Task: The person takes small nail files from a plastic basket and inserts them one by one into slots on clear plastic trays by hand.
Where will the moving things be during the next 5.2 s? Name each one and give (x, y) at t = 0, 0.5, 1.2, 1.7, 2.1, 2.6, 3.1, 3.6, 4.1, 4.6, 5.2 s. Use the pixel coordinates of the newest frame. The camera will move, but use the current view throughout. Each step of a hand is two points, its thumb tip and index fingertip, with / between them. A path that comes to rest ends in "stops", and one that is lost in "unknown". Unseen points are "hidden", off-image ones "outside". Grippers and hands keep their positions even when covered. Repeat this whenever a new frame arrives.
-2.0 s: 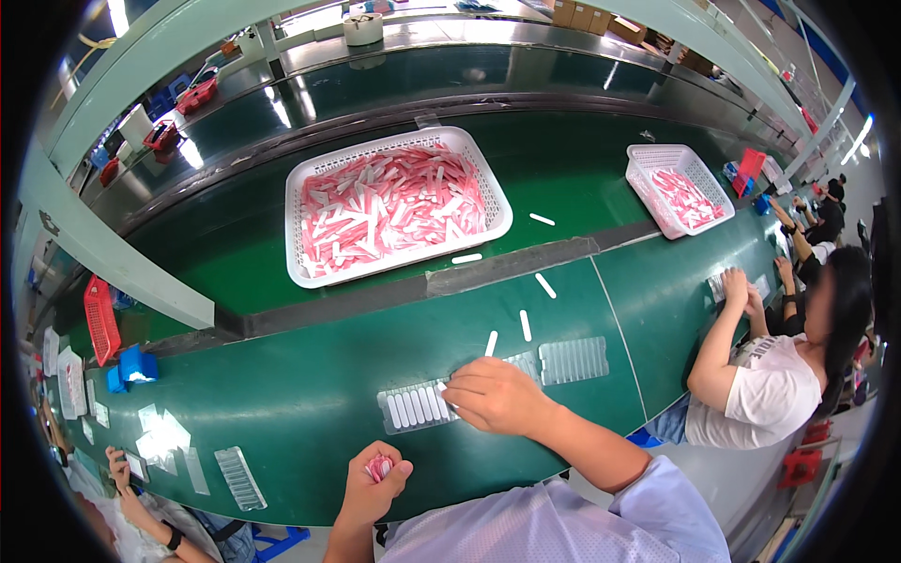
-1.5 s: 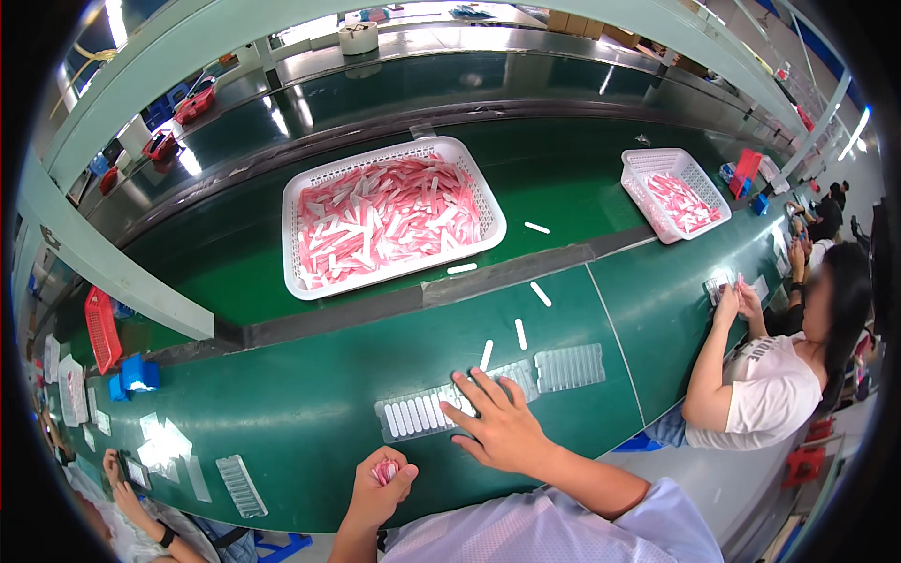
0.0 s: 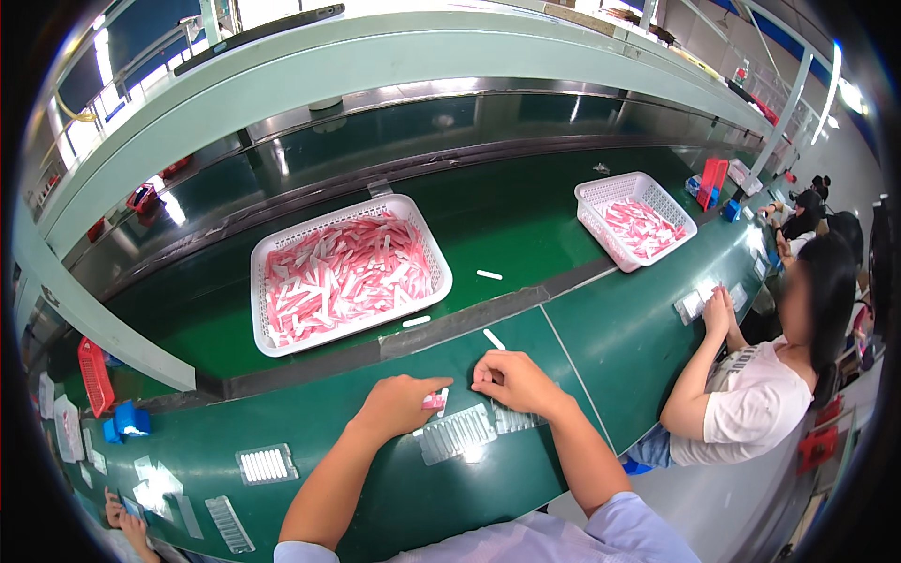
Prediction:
bunch of pink nail files: (431, 403) (405, 409) (409, 484) (405, 491) (413, 444) (423, 433) (452, 384) (485, 334) (431, 386) (391, 472) (401, 490)
pink and white nail file: (442, 401) (423, 389) (413, 442) (409, 449) (417, 448) (427, 447) stops
pink and white nail file: (487, 377) (483, 394) (442, 426) (440, 425) (443, 427) (435, 444) stops
pink and white nail file: (494, 339) (494, 339) (494, 339) (494, 339) (494, 339) (494, 339) (494, 339) (492, 338) (453, 357) (415, 444) (414, 456)
pink and white nail file: (489, 274) (489, 274) (489, 274) (489, 274) (489, 274) (489, 274) (492, 274) (486, 290) (497, 365) (480, 378) (465, 428)
left hand: (438, 406)/(450, 384) (416, 409)/(415, 402) (410, 464)/(410, 461) (407, 470)/(401, 468) (430, 454)/(420, 450) (431, 448)/(423, 430) (465, 392)/(455, 381) (486, 336)/(483, 326) (444, 376)/(436, 371) (407, 459)/(401, 454) (405, 473)/(405, 467)
right hand: (480, 389)/(485, 381) (498, 410)/(504, 410) (466, 435)/(467, 433) (464, 434)/(464, 433) (447, 434)/(446, 426) (474, 386)/(478, 371) (491, 278)/(493, 271) (492, 295)/(496, 291) (507, 374)/(509, 371) (489, 391)/(493, 384) (470, 436)/(472, 433)

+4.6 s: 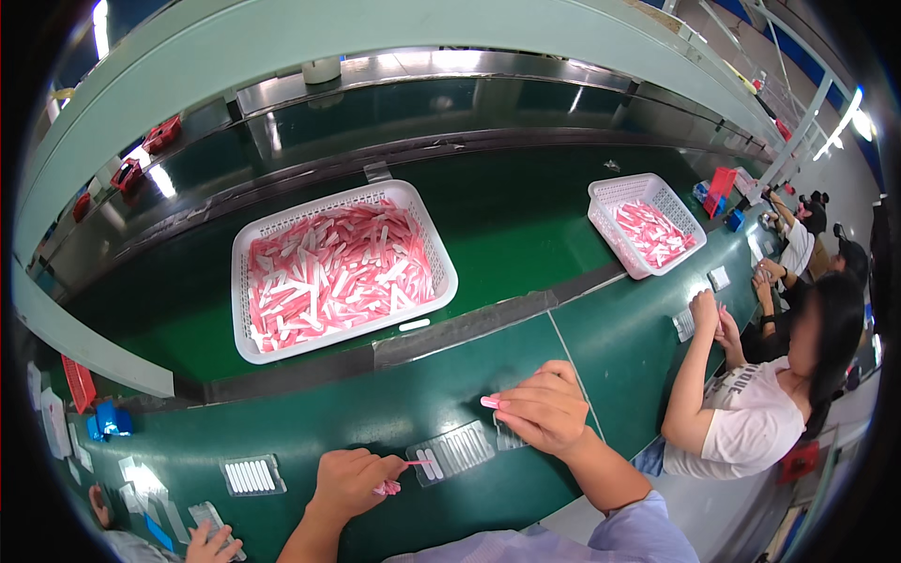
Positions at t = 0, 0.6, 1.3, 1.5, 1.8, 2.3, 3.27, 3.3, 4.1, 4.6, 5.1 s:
bunch of pink nail files: (387, 487) (399, 510) (424, 468) (403, 473) (397, 513) (386, 523) (379, 519) (380, 520) (417, 544) (422, 533) (427, 522)
pink and white nail file: (415, 463) (417, 480) (443, 453) (432, 463) (414, 480) (405, 496) (399, 491) (400, 492) (431, 519) (443, 517) (443, 493)
pink and white nail file: (493, 403) (467, 448) (458, 451) (459, 445) (447, 444) (446, 446) (445, 458) (443, 457) stops
left hand: (403, 473)/(398, 470) (403, 491)/(404, 487) (417, 466)/(428, 461) (408, 469)/(414, 462) (406, 494)/(401, 483) (398, 503)/(390, 502) (391, 495)/(386, 498) (391, 496)/(386, 498) (427, 531)/(421, 518) (437, 517)/(437, 507) (435, 510)/(442, 491)
right hand: (498, 411)/(504, 405) (472, 453)/(475, 450) (466, 459)/(464, 451) (477, 452)/(473, 447) (467, 450)/(464, 446) (467, 451)/(463, 449) (459, 477)/(464, 464) (458, 480)/(462, 464) (445, 514)/(438, 515) (454, 522)/(445, 516) (450, 498)/(462, 496)

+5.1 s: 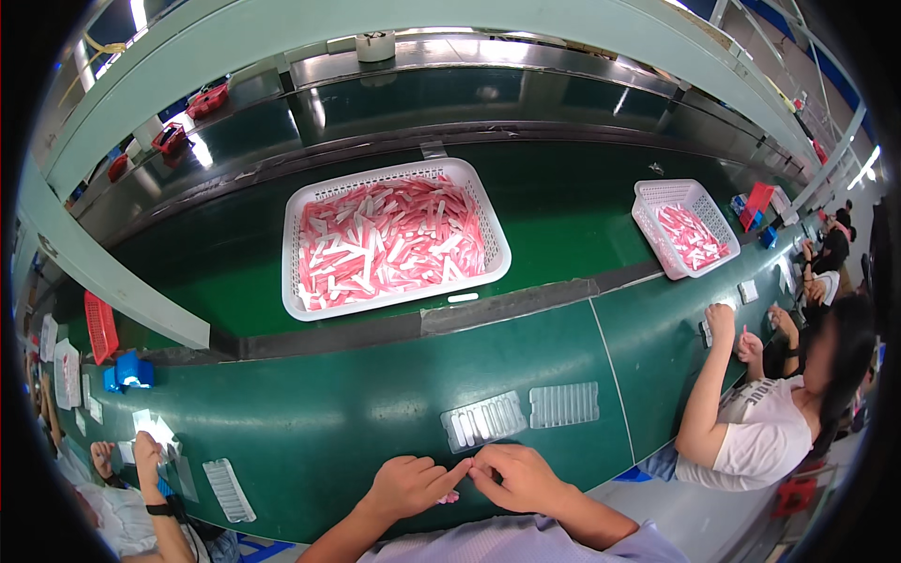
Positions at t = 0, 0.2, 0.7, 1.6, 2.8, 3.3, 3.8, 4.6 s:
bunch of pink nail files: (448, 497) (448, 489) (443, 494) (450, 474) (451, 475) (453, 474) (448, 479) (425, 437)
pink and white nail file: (469, 467) (473, 471) (473, 483) (469, 434) (461, 414) (470, 410) (478, 426) (478, 426)
left hand: (457, 486)/(467, 466) (468, 482)/(470, 462) (470, 486)/(469, 478) (468, 471)/(461, 439) (462, 474)/(461, 439) (466, 472)/(464, 437) (464, 476)/(460, 445) (445, 428)/(447, 408)
right hand: (475, 473)/(487, 472) (484, 483)/(494, 478) (480, 492)/(493, 486) (481, 455)/(481, 442) (477, 458)/(470, 419) (501, 453)/(480, 420) (498, 449)/(495, 423) (487, 447)/(506, 407)

